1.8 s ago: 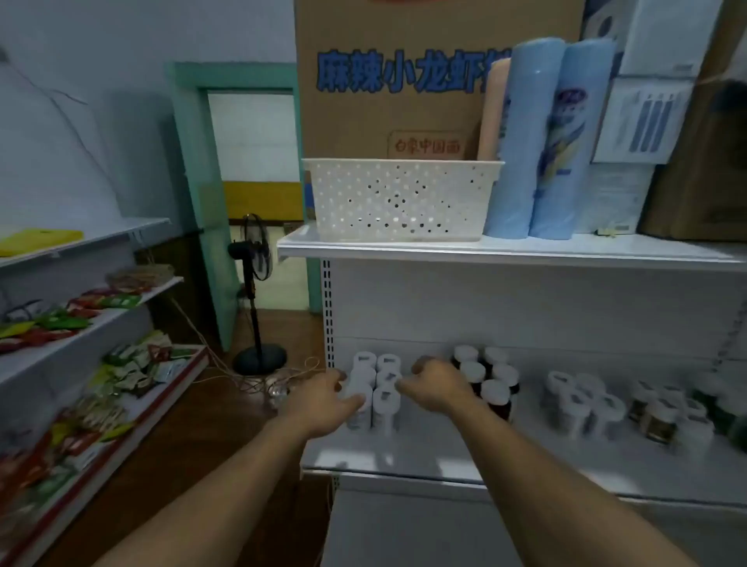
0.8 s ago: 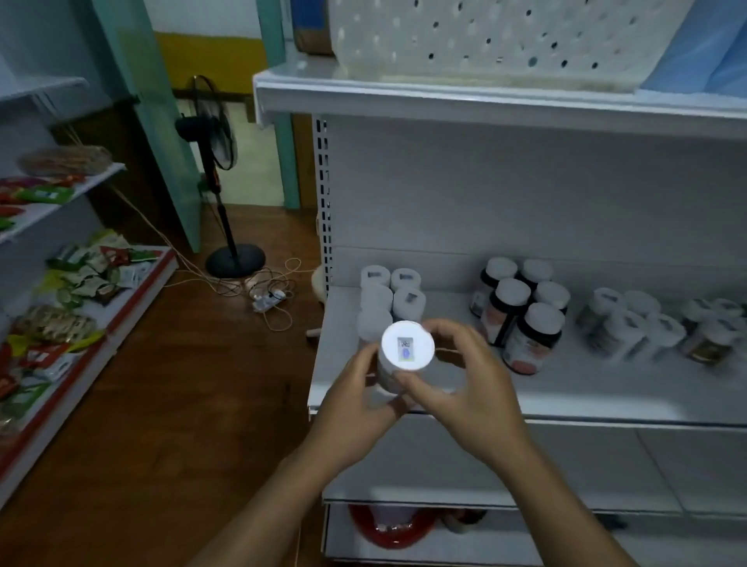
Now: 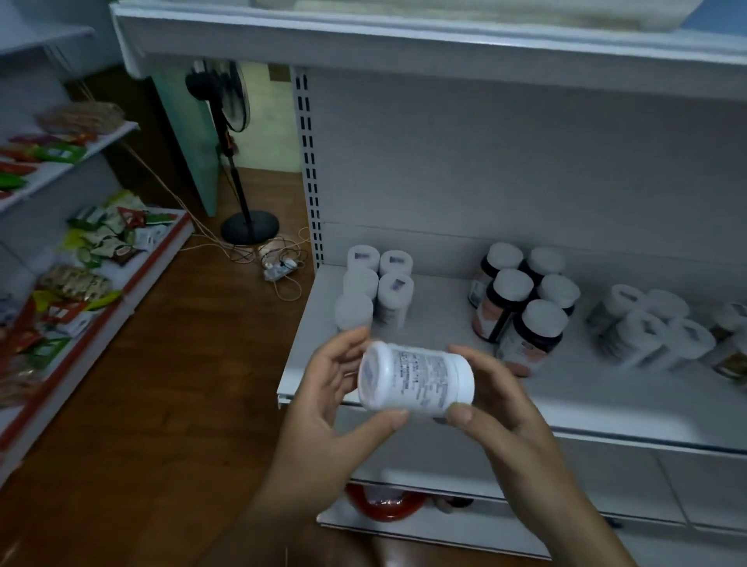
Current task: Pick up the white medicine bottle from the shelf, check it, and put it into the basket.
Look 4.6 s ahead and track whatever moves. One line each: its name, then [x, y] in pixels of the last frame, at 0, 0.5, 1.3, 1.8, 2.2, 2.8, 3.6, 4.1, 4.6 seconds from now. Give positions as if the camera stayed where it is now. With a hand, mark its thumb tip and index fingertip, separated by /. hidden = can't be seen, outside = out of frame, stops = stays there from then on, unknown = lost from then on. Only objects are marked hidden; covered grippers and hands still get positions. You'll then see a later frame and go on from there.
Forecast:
white medicine bottle with cap sticker: [416, 379] [462, 415] [431, 399] [425, 395] [422, 397] [433, 390] [418, 386] [302, 375] [293, 356]
left hand: [410, 425]/[378, 334] [471, 458]/[465, 353] [422, 447]/[402, 373] [408, 421]/[399, 366] [403, 412]/[398, 368] [422, 417]/[403, 360] [444, 424]/[418, 345] [325, 401]/[305, 357] [312, 380]/[296, 338]
right hand: [447, 410]/[445, 348] [481, 414]/[429, 379] [446, 426]/[444, 370] [436, 420]/[440, 355] [429, 419]/[437, 359] [447, 406]/[451, 345] [411, 407]/[428, 330] [347, 331]/[370, 308] [338, 339]/[363, 323]

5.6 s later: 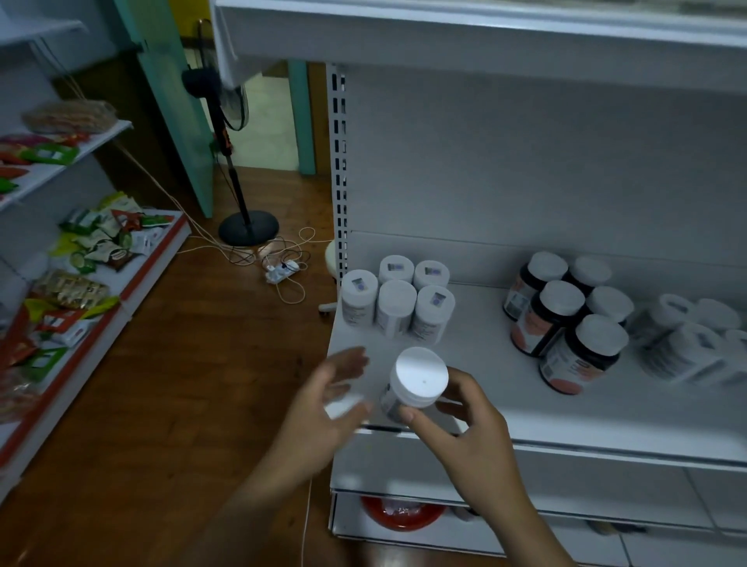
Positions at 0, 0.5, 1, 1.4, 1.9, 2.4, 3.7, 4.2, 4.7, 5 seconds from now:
white medicine bottle with plain cap: [414, 383] [473, 419] [481, 407] [501, 413] [508, 414] [497, 411] [481, 416] [484, 407] [470, 410] [568, 465]
left hand: [376, 402]/[368, 349] [469, 449]/[456, 369] [490, 453]/[460, 367] [540, 457]/[515, 355] [486, 467]/[469, 386] [477, 436]/[456, 374] [447, 391]/[456, 415] [472, 434]/[452, 387] [462, 468]/[436, 391] [548, 509]/[537, 434]
right hand: [397, 415]/[421, 372] [463, 459]/[486, 380] [517, 416]/[480, 380] [510, 403]/[459, 392] [534, 446]/[529, 363] [521, 442]/[513, 380] [517, 392]/[498, 364] [502, 414]/[491, 360] [493, 422]/[482, 361] [610, 484]/[609, 422]

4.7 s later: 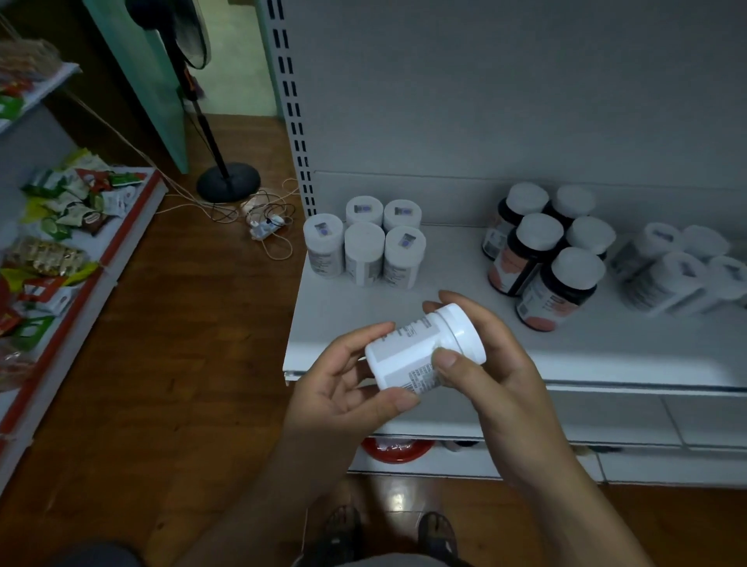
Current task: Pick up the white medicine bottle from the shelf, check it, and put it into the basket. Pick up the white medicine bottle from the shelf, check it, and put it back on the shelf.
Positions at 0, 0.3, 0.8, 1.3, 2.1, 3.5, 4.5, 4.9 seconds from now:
white medicine bottle with plain cap: [425, 352] [527, 401] outside outside outside outside hidden hidden
left hand: [414, 410]/[393, 335] [504, 444]/[499, 372] outside outside outside outside outside outside
right hand: [444, 363]/[439, 300] [565, 417]/[572, 356] outside outside outside outside outside outside

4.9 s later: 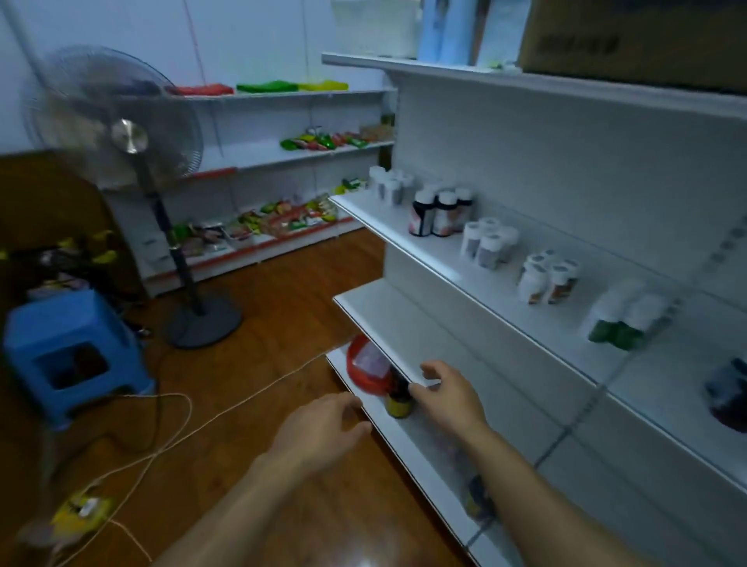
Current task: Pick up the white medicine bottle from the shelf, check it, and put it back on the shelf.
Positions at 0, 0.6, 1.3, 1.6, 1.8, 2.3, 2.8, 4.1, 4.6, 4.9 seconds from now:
white medicine bottle with gold-striped label: hidden [349, 161] [364, 162] [367, 165] [366, 163] [312, 136] [309, 125] stops
left hand: [376, 417]/[366, 393] [297, 240]/[297, 233] [338, 179]/[343, 179] [346, 178]/[352, 179] [344, 176]/[351, 178] [325, 180]/[334, 157] [325, 177]/[335, 147] [316, 168]/[334, 159] [319, 155]/[333, 157] [312, 162]/[332, 153]
right hand: [408, 383]/[418, 368] [330, 231]/[342, 228] [369, 169]/[382, 162] [373, 172]/[388, 165] [371, 173]/[388, 166] [312, 152]/[331, 139] [307, 145]/[325, 129] [319, 167]/[338, 154] [320, 161]/[335, 154] [321, 153]/[331, 153]

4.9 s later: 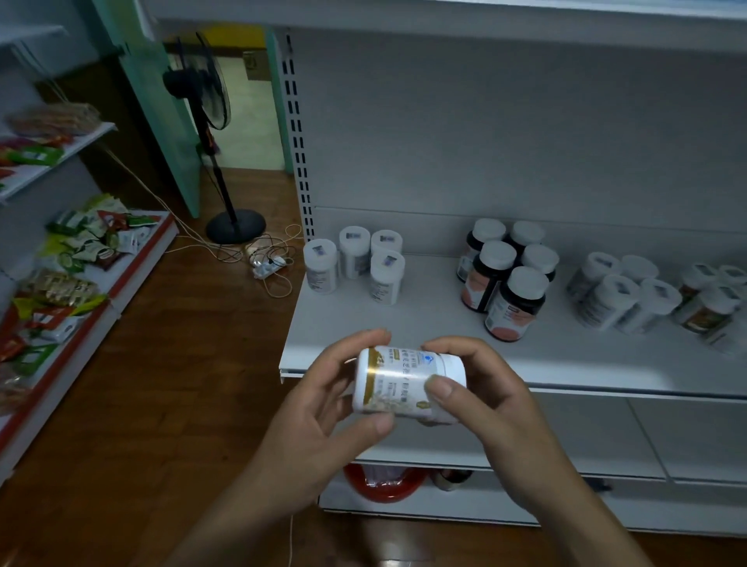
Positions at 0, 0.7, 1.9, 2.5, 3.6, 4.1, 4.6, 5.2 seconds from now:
white medicine bottle with gold-striped label: [409, 383] [304, 382] [353, 327] [312, 320] [324, 267] stops
white medicine bottle with cap sticker: [386, 242] [386, 242] [386, 242] hidden [379, 256] [366, 316] [336, 344] [367, 349]
left hand: [400, 425]/[383, 337] [297, 416]/[309, 333] [374, 365]/[358, 304] [338, 341]/[311, 303] [341, 289]/[331, 250] [308, 338]/[316, 289] [363, 388]/[341, 323] [362, 396]/[349, 322]
right hand: [434, 392]/[422, 354] [332, 393]/[339, 350] [355, 333]/[374, 292] [351, 243]/[358, 216] [372, 260]/[385, 218] [356, 321]/[369, 273] [306, 380]/[329, 283] [343, 377]/[374, 292]

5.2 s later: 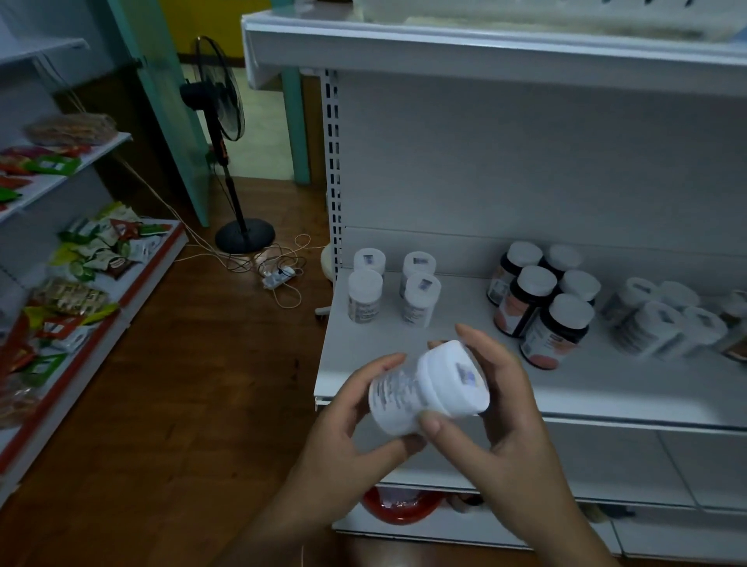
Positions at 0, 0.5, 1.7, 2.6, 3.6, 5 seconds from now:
white medicine bottle with cap sticker: [427, 388] [439, 385] [450, 377] [444, 364] [442, 362] [366, 350]
left hand: [426, 440]/[409, 360] [457, 424]/[434, 334] [422, 370]/[434, 354] [430, 393]/[416, 330] [428, 384]/[410, 328] [387, 372]/[365, 334]
right hand: [421, 428]/[448, 334] [451, 382]/[404, 366] [464, 399]/[460, 342] [452, 377]/[453, 331] [460, 372]/[456, 328] [414, 308]/[439, 289]

